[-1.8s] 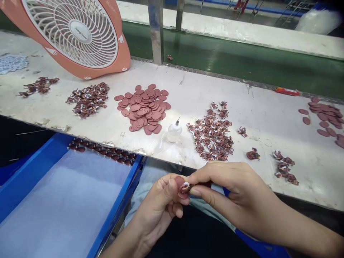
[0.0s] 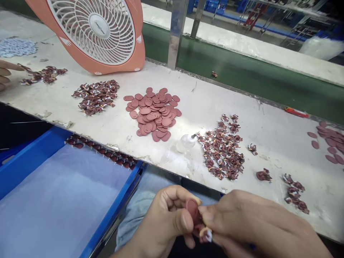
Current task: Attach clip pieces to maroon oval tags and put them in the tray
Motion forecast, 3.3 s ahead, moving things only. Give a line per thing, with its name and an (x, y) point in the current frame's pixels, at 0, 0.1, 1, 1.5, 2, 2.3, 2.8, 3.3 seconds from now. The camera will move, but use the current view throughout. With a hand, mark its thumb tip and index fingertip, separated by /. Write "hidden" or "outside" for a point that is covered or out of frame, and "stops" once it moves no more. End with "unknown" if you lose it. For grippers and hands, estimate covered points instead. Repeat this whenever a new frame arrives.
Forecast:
maroon oval tag: (193, 214) (192, 208) (186, 208) (186, 206) (187, 201) (185, 197) (183, 194) (182, 188)
brown and white clip piece: (204, 233) (201, 223) (191, 212) (192, 208) (191, 202) (188, 196) (186, 192) (187, 190)
left hand: (191, 217)/(196, 208) (188, 206)/(196, 206) (178, 197)/(189, 206) (176, 193)/(186, 211) (180, 191)/(187, 202) (177, 189)/(184, 194) (177, 186)/(184, 190) (166, 183)/(184, 187)

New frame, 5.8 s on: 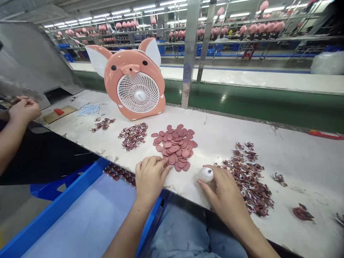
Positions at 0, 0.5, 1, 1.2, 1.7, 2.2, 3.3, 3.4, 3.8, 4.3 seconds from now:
clear plastic glue bottle: (205, 176) (240, 194) outside outside outside outside outside hidden outside outside
maroon oval tag: (166, 166) (158, 171) outside outside outside outside outside outside outside outside
left hand: (170, 166)/(169, 160) (167, 164)/(169, 167) outside outside outside outside outside outside outside outside/(252, 249)
right hand: (201, 180)/(204, 170) (230, 197)/(230, 183) outside outside outside outside outside unknown

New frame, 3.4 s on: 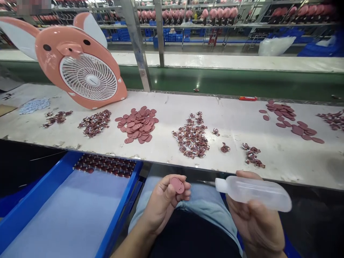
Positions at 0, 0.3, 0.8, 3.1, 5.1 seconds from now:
clear plastic glue bottle: (255, 193) (229, 185) (218, 182) (225, 188) (157, 141)
maroon oval tag: (177, 186) (175, 178) (172, 175) (171, 177) hidden
left hand: (173, 185)/(183, 179) (170, 180)/(181, 173) (166, 178)/(177, 170) (166, 180)/(176, 172) unknown
right hand: (247, 194)/(237, 175) (227, 187)/(217, 171) (213, 187)/(207, 170) (215, 192)/(210, 172) (172, 83)/(174, 83)

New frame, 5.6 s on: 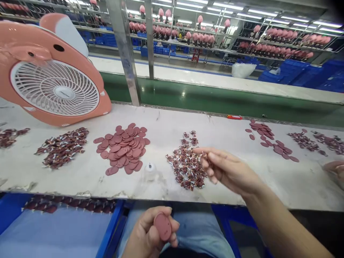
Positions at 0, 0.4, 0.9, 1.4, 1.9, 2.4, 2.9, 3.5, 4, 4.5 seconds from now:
maroon oval tag: hidden (175, 229) (174, 241) (174, 242) (175, 238) (174, 238) (170, 244) (169, 252) outside (161, 243)
brown and white clip piece: (204, 156) (201, 205) (183, 235) (180, 235) (180, 235) (181, 239) (177, 247) outside outside (168, 253)
right hand: (208, 153)/(196, 150) (203, 207)/(198, 198) (191, 239)/(179, 234) (186, 239)/(177, 235) (186, 238)/(178, 236) (186, 243)/(178, 245) (183, 253)/(175, 254) outside unknown

